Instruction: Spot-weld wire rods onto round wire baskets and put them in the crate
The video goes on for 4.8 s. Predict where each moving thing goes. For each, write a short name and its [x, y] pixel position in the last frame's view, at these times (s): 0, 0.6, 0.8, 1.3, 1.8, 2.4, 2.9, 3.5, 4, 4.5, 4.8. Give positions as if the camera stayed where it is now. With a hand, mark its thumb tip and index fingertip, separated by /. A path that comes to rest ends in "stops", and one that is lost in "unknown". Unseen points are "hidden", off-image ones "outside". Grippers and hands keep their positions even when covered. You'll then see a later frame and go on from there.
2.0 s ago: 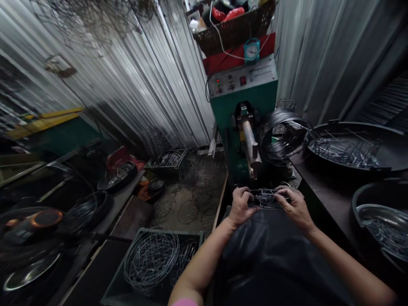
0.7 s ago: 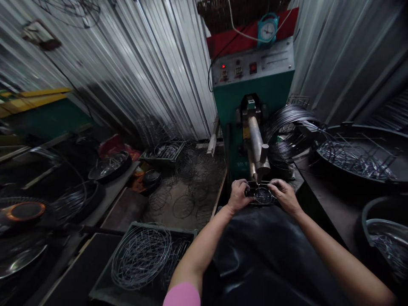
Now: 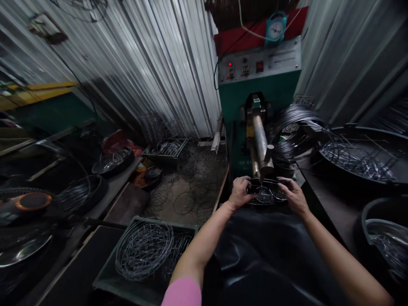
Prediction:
round wire basket: [266, 192] [263, 192] [265, 193] [257, 195] [256, 191] [263, 194] [257, 193] [258, 190] [265, 194] [258, 190] [261, 192]
left hand: [257, 195]/[251, 188] [289, 201]/[284, 198] [280, 201]/[277, 203] [266, 202]/[265, 203] [264, 194]/[263, 193] [254, 194]/[253, 196] [243, 190]/[242, 191] [278, 213]/[275, 201] [272, 201]/[272, 202] [261, 192]/[262, 193] [262, 193]/[262, 195]
right hand: [278, 184]/[277, 181] [288, 188]/[287, 189] [288, 192]/[286, 194] [272, 192]/[274, 197] [269, 182]/[270, 188] [284, 195]/[283, 194] [270, 184]/[272, 189] [285, 194]/[284, 194] [284, 194]/[281, 196] [270, 181]/[269, 187] [283, 193]/[283, 189]

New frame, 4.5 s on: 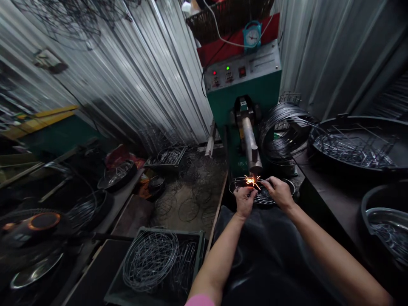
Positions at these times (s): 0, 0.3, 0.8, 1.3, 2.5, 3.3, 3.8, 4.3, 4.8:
left hand: [257, 190]/[257, 191] [257, 192]/[258, 194] [248, 194]/[249, 196] [238, 190]/[238, 192] [257, 193]/[254, 195] [245, 198]/[243, 201] [241, 195]/[238, 197] [243, 189]/[240, 192] [278, 206]/[275, 196]
right hand: [263, 179]/[264, 185] [277, 189]/[278, 185] [278, 193]/[277, 192] [262, 182]/[263, 184] [281, 191]/[279, 188] [259, 198]/[264, 195] [265, 191]/[264, 192] [265, 183]/[265, 185] [282, 192]/[281, 191]

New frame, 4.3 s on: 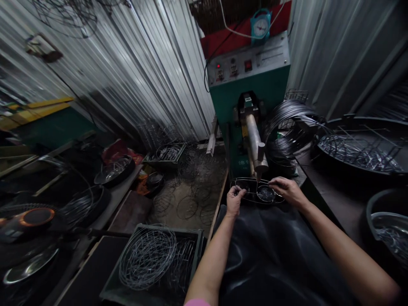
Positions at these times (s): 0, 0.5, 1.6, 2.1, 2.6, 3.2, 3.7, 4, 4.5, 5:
round wire basket: [257, 191] [257, 189] [263, 195] [260, 199] [255, 212] [259, 223] [261, 225] [260, 226] [259, 217] [258, 192]
left hand: [245, 189]/[242, 192] [281, 208]/[278, 198] [258, 189]/[259, 189] [241, 193]/[241, 195] [232, 204]/[231, 203] [255, 227]/[255, 226] [254, 229]/[255, 227] [253, 229]/[254, 229] [254, 220]/[255, 220] [258, 196]/[259, 195]
right hand: [269, 185]/[268, 186] [286, 194]/[284, 192] [286, 198]/[285, 192] [275, 191]/[274, 193] [265, 205]/[264, 204] [272, 223]/[270, 221] [275, 224]/[269, 224] [273, 225]/[268, 225] [274, 215]/[269, 215] [275, 192]/[273, 193]

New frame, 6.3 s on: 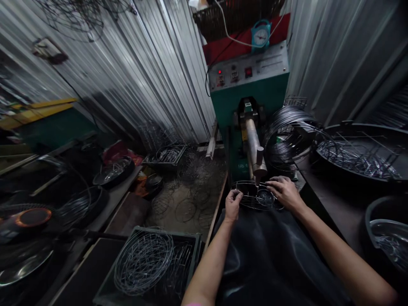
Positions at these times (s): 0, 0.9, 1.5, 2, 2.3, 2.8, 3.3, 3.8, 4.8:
round wire basket: [257, 196] [259, 199] [254, 197] [242, 193] [238, 190] [207, 191] [260, 233] [274, 247] [267, 247]
left hand: [241, 193]/[240, 194] [238, 202]/[240, 205] [253, 208]/[263, 209] [240, 209]/[241, 210] [235, 206]/[237, 208] [207, 210]/[203, 211] [238, 244]/[221, 227] [250, 256]/[235, 233] [247, 242]/[238, 236]
right hand: [267, 185]/[264, 184] [287, 207]/[285, 197] [309, 254]/[302, 244] [302, 266]/[296, 255] [307, 274]/[302, 266] [304, 263]/[301, 257] unknown

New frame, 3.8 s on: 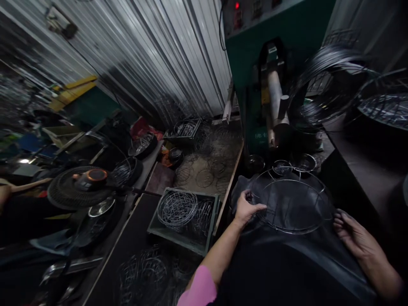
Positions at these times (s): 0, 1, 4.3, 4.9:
round wire basket: [290, 201] [282, 203] hidden [257, 181]
bunch of short wire rods: hidden outside [283, 220] [283, 220]
left hand: [266, 206]/[251, 190] [263, 197]/[254, 194] unknown
right hand: [336, 213]/[338, 211] outside [301, 221]/[293, 210] [295, 222]/[290, 224]

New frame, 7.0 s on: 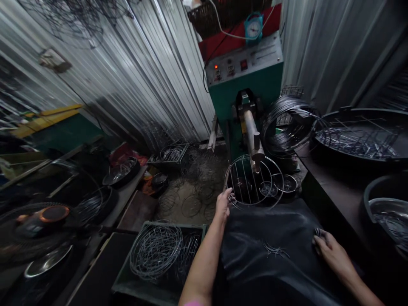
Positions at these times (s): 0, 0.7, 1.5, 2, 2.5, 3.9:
round wire basket: [254, 183] [250, 175] [248, 177] [248, 175] [247, 169] [247, 167]
single short wire rod: hidden hidden [285, 233] [264, 190] [262, 182] [259, 179]
left hand: [231, 188]/[231, 192] [227, 176]/[226, 182] [227, 178]/[225, 184] unknown
right hand: [314, 235]/[313, 234] [303, 213]/[303, 210] [288, 235]/[290, 238] [263, 190]/[261, 191] [265, 182]/[264, 183] [260, 177]/[259, 177]

